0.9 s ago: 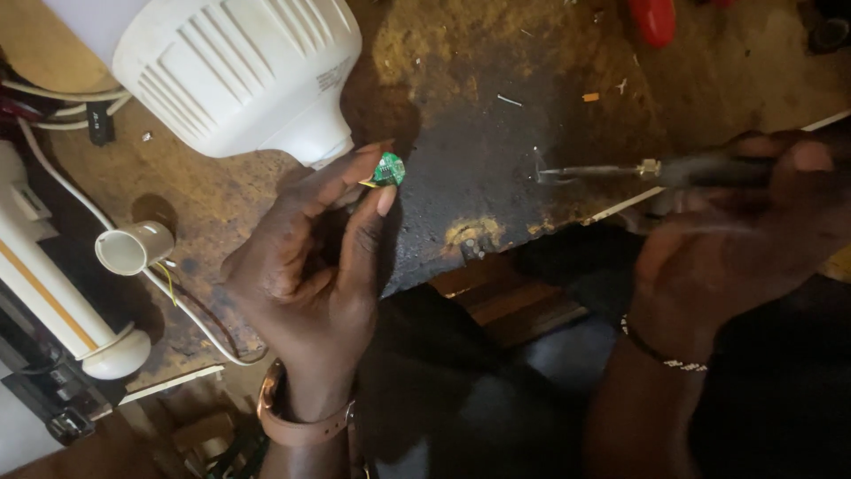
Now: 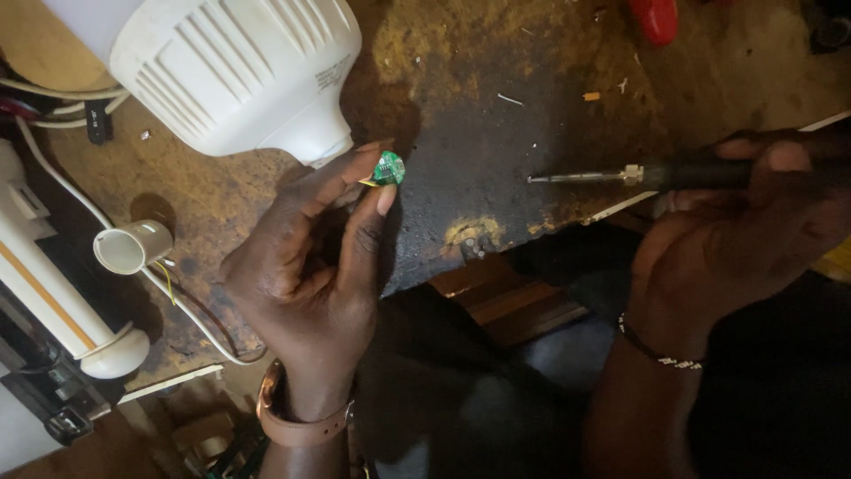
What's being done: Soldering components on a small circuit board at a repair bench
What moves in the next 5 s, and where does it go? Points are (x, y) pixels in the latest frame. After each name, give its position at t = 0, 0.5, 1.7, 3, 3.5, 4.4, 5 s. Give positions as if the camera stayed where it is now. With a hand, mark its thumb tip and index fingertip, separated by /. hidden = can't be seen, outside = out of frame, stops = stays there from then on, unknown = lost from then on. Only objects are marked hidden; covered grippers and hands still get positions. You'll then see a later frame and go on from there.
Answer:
black-handled soldering iron: (698, 174) (701, 173) (699, 172) (660, 143) (671, 147) (666, 158) (667, 170)
small green circuit board: (390, 168) (390, 168) (389, 168) (384, 181) (372, 210) (367, 225) (374, 218)
left hand: (385, 187)/(366, 155) (385, 186)/(366, 155) (385, 186)/(366, 155) (379, 205)/(367, 170) (374, 225)/(361, 196) (369, 237)/(358, 211) (366, 238)/(359, 206)
right hand: (832, 181)/(782, 168) (819, 167)/(781, 167) (805, 159)/(777, 166) (775, 178)/(743, 148) (753, 148)/(710, 135) (748, 157)/(696, 144) (743, 166)/(687, 155)

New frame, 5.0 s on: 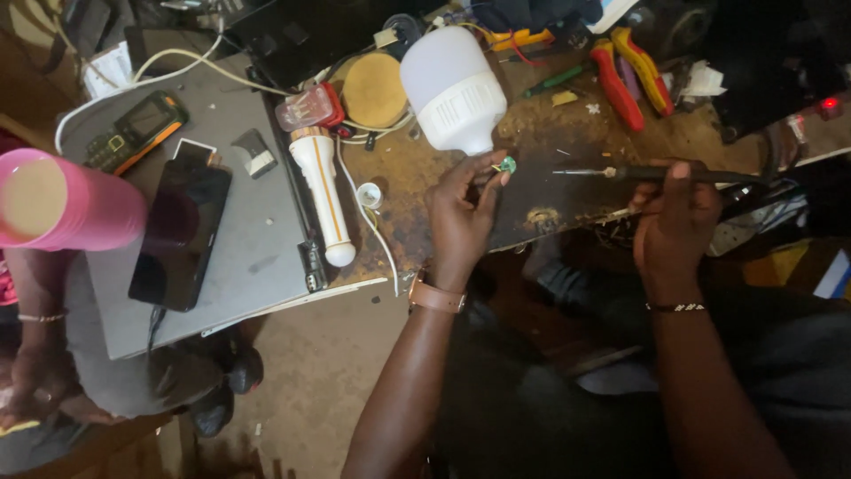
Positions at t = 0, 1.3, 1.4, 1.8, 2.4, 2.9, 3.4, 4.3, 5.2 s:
black-handled soldering iron: (648, 173) (645, 176) (645, 176) (641, 176) (640, 176) (644, 176) (637, 170) (642, 171) (619, 178)
right hand: (682, 164)/(657, 167) (670, 168)/(649, 171) (670, 169)/(648, 172) (667, 168)/(646, 171) (665, 166)/(644, 170) (672, 165)/(650, 169) (660, 165)/(641, 169) (668, 166)/(647, 165) (645, 174)/(633, 176)

